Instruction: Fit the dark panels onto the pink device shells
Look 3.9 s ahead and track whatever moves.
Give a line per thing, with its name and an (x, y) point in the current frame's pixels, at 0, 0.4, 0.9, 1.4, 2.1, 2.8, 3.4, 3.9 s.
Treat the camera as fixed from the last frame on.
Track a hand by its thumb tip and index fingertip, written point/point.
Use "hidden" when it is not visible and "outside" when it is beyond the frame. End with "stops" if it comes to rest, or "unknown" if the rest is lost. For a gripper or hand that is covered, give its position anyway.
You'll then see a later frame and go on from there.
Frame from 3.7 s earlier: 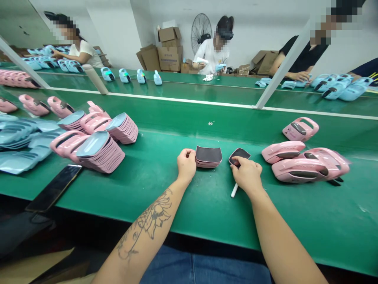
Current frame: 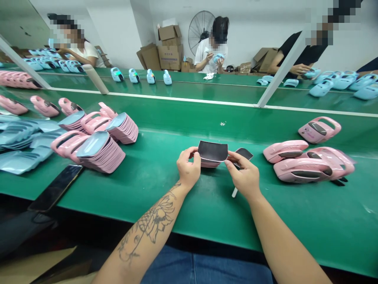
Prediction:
pink cover panel with dark lining: (213, 151) (213, 152) (212, 153) (211, 155) (216, 157) (219, 159) (282, 152) outside
white-handled pick tool: (234, 192) (234, 192) (234, 192) (234, 192) (234, 192) (234, 192) (252, 188) (263, 185)
left hand: (195, 153)/(199, 149) (196, 153)/(197, 150) (199, 153)/(199, 148) (198, 153)/(198, 150) (202, 156)/(203, 153) (205, 158)/(206, 156) (250, 198)/(255, 197) (271, 210)/(274, 208)
right hand: (226, 161)/(227, 152) (225, 161)/(227, 157) (225, 162)/(226, 159) (225, 164)/(225, 159) (226, 161)/(230, 163) (227, 161)/(230, 155) (288, 156)/(273, 157) outside

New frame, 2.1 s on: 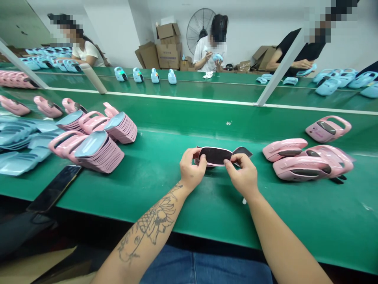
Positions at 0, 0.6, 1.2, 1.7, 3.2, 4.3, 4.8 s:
pink cover panel with dark lining: (216, 156) (218, 158) (287, 151) outside (215, 153) (220, 167) (205, 176)
pink device shell with handle: (110, 110) (110, 110) (110, 110) (110, 110) (110, 110) (110, 110) (125, 112)
white-handled pick tool: (244, 200) (244, 200) (257, 191) (265, 185) (258, 171) stops
left hand: (202, 155)/(203, 152) (205, 157)/(205, 156) (250, 197)/(255, 196) (271, 209)/(274, 207) (208, 160)/(203, 141) (181, 139)/(187, 136) (132, 84)/(128, 81)
right hand: (226, 160)/(230, 162) (227, 161)/(230, 154) (288, 155)/(273, 156) outside (238, 153)/(218, 152) (237, 157)/(206, 158) (221, 165)/(194, 169)

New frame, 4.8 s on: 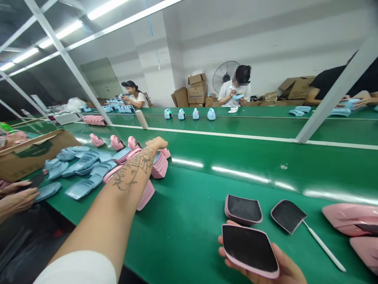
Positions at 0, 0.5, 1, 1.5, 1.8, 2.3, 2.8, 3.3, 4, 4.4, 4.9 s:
pink cover panel with dark lining: (249, 249) (253, 244) (260, 236) (267, 235) (278, 230) (256, 234) (258, 237) (256, 235) (258, 244) (246, 255) (228, 272)
pink device shell with handle: (165, 152) (183, 154) (204, 230) (202, 223) (245, 234) (243, 234) (245, 233) (241, 232) (244, 239) (236, 249) (219, 270)
left hand: (173, 128)/(170, 125) (187, 140)/(186, 140) (201, 232)/(202, 218) (210, 238)/(198, 195) (249, 240)/(231, 187) (257, 258)/(237, 201) (264, 269)/(238, 198) (264, 273)/(239, 198) outside/(241, 204) (241, 260)/(240, 216) (227, 273)/(229, 231)
right hand: (272, 238)/(233, 231) (276, 234)/(238, 225) (287, 233)/(244, 216) (297, 242)/(254, 212) (287, 257)/(276, 204) (252, 258)/(256, 206) (253, 268)/(253, 207) (249, 260)/(254, 207) (244, 267)/(259, 213) (244, 277)/(245, 233) outside/(225, 253)

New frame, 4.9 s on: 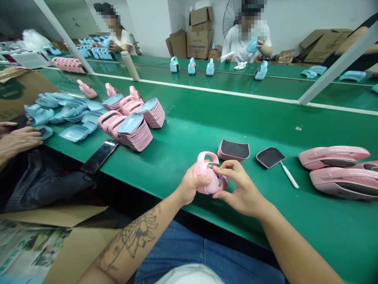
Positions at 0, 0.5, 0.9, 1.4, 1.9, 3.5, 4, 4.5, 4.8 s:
pink cover panel with dark lining: (213, 181) (212, 178) (213, 178) (209, 172) (215, 177) (202, 168) (260, 117) (274, 113) (295, 114)
pink device shell with handle: (207, 173) (207, 173) (209, 174) (205, 171) (211, 171) (201, 176) (254, 130) (268, 118) (286, 116)
left hand: (213, 178)/(217, 159) (208, 169)/(214, 169) (209, 164)/(214, 167) (200, 157)/(210, 161) (192, 163)/(207, 158) unknown
right hand: (213, 193)/(212, 169) (214, 191)/(213, 160) (215, 186)/(214, 164) (213, 178)/(219, 165) (219, 169)/(205, 176) (206, 186)/(208, 164) (248, 141)/(257, 129) (269, 116)/(275, 115) (261, 132)/(263, 130)

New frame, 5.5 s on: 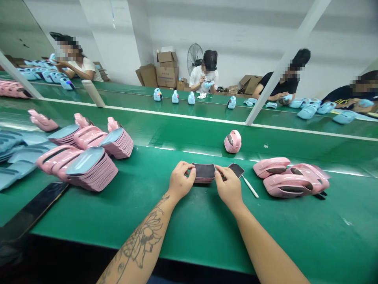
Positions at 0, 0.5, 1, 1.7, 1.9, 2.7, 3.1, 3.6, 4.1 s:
pink cover panel with dark lining: (204, 170) (203, 172) (204, 170) (206, 171) (205, 172) (205, 172) (205, 172) (208, 172) (214, 177)
left hand: (194, 169)/(196, 169) (192, 169)/(193, 171) (192, 168)/(193, 168) (195, 170)/(195, 169) (194, 171)/(195, 169) (197, 175)/(196, 169) (195, 173)/(195, 168) (195, 172)/(196, 167) (197, 177)/(201, 172)
right hand: (217, 171)/(213, 166) (215, 172)/(214, 167) (218, 170)/(216, 165) (217, 169)/(218, 168) (216, 169)/(217, 168) (217, 171)/(217, 172) (219, 170)/(218, 170) (221, 168)/(215, 168) (228, 171)/(209, 170)

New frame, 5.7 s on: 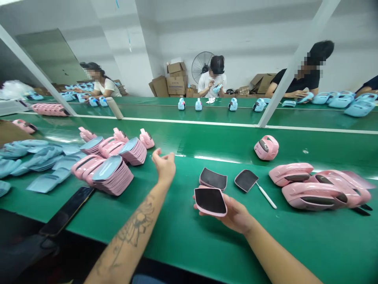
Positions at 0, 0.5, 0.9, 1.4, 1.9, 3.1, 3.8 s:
pink cover panel with dark lining: (210, 201) (214, 203) (213, 203) (231, 182) (238, 179) (226, 188) (224, 185)
pink device shell with handle: (146, 139) (145, 130) (161, 132) (191, 192) (216, 182) (218, 177) (214, 176)
left hand: (171, 152)/(161, 147) (158, 131)/(151, 130) (165, 130)/(161, 129) (173, 192)/(167, 195) (180, 176)/(182, 159) (224, 200)/(214, 162) (222, 200)/(210, 161)
right hand: (224, 192)/(202, 191) (228, 196)/(203, 190) (229, 197)/(202, 191) (250, 174)/(219, 172) (261, 174)/(228, 167) (220, 205)/(229, 166) (217, 201)/(228, 166)

